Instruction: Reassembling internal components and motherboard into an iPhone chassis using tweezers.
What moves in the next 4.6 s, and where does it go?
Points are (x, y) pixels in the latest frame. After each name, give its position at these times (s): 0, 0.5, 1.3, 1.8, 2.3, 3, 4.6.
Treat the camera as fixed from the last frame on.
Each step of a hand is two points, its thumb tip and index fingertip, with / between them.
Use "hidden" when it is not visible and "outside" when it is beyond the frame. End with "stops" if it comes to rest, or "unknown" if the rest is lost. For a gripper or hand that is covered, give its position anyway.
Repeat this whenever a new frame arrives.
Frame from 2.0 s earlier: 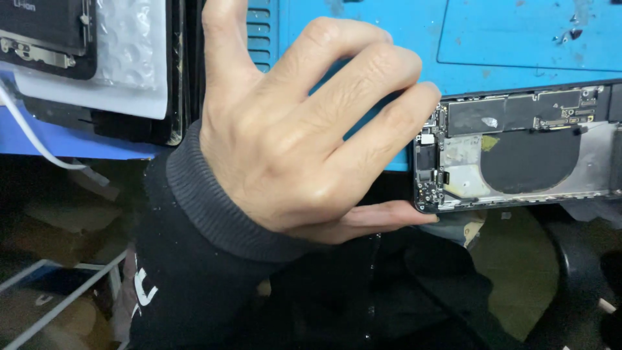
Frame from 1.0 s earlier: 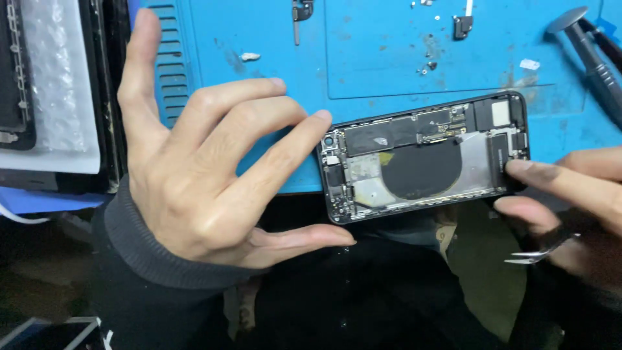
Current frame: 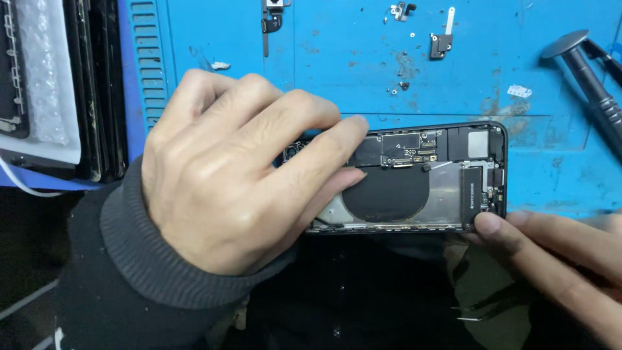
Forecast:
open iPhone chassis: (393, 179) (397, 180) (419, 196) (383, 188) (383, 189) (379, 192) (371, 182)
curved black tweezers: (483, 313) (491, 314) (472, 317) (480, 301) (490, 281) (470, 263) hidden
left hand: (352, 178)/(358, 119) (361, 168)/(362, 123) (371, 186)/(387, 162) (338, 209)/(328, 120) (324, 247)/(303, 131) (322, 232)/(292, 132) (298, 169)/(310, 148)
right hand: (520, 273)/(487, 216) (502, 261)/(488, 221) (507, 262)/(473, 230) unknown

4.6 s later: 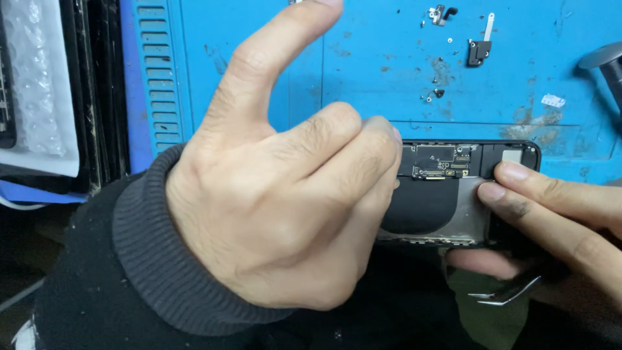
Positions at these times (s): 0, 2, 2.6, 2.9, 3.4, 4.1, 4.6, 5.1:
open iPhone chassis: (426, 192) (412, 199) (401, 201) (401, 202) (403, 202) (420, 201) (426, 200) (420, 200)
curved black tweezers: hidden (549, 164) (514, 176) (514, 177) (512, 172) (598, 173) (555, 166) (545, 167)
left hand: (337, 175)/(352, 152) (374, 250)/(366, 141) (376, 246)/(363, 144) (376, 247)/(363, 144) (378, 253)/(365, 144) (374, 252)/(369, 142) stops

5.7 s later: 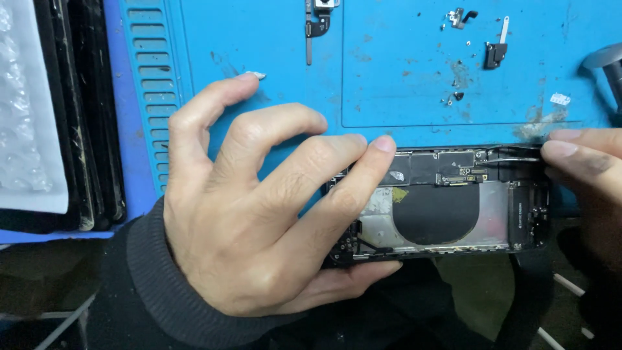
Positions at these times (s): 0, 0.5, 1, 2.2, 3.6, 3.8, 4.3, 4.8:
open iPhone chassis: (438, 203) (434, 202) (435, 203) (431, 203) (428, 205) stops
curved black tweezers: (530, 156) (530, 154) (527, 157) (526, 157) (539, 158) (525, 159) (519, 155) (517, 152)
right hand: (557, 150)/(548, 143) (557, 153)/(556, 139) (552, 159)/(551, 141) (550, 158)/(554, 141) (560, 154)/(555, 144) (546, 164)/(551, 144) (540, 156)/(548, 139) (539, 147)/(537, 151)

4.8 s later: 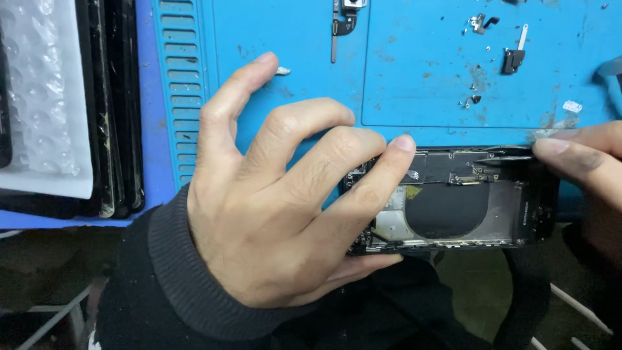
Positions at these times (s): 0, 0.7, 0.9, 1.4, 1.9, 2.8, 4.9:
open iPhone chassis: (452, 198) (450, 197) (451, 197) (451, 195) (449, 196) (450, 198) (470, 207)
curved black tweezers: (524, 156) (542, 155) (580, 163) (559, 221) (541, 214) (522, 154) hidden
left hand: (408, 257)/(407, 148) (416, 256)/(404, 145) (417, 255)/(405, 143) (401, 254)/(402, 142) (402, 252)/(401, 140) (403, 254)/(403, 142) (410, 273)/(405, 151)
right hand: (546, 151)/(542, 155) (568, 149)/(551, 146) (584, 154)/(571, 156) (513, 189)/(505, 152) (503, 207)/(506, 176) (540, 175)/(544, 153) unknown

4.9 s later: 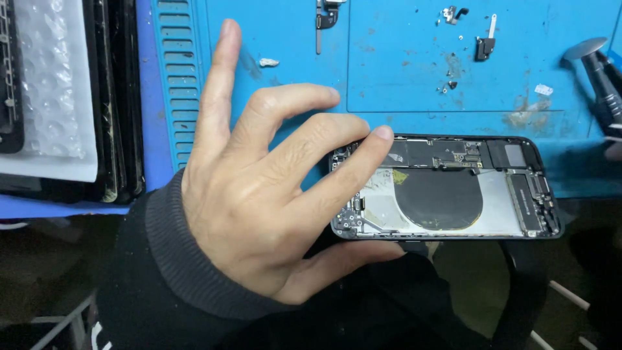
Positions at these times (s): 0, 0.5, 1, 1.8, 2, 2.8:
open iPhone chassis: (443, 188) (434, 190) (466, 169) (454, 98) (446, 115) (441, 194)
curved black tweezers: hidden (563, 263) (588, 343) outside outside outside
left hand: (394, 253)/(384, 139) (385, 258)/(375, 152) (374, 297)/(344, 249) (330, 5)/outside (344, 41)/(527, 19) (357, 151)/(503, 216)

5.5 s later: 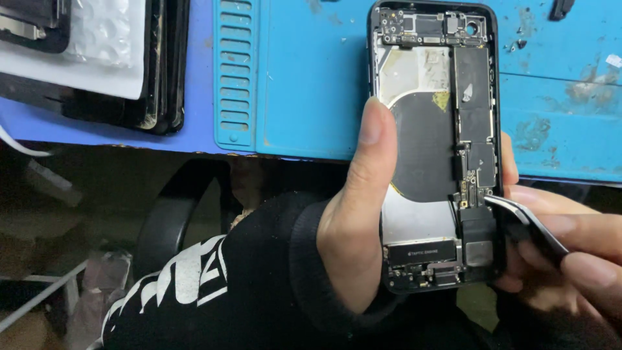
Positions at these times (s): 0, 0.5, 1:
curved black tweezers: (537, 231) (565, 223) (595, 215)
left hand: (338, 218)/(440, 264) (346, 105)/(487, 151) (338, 102)/(485, 146)

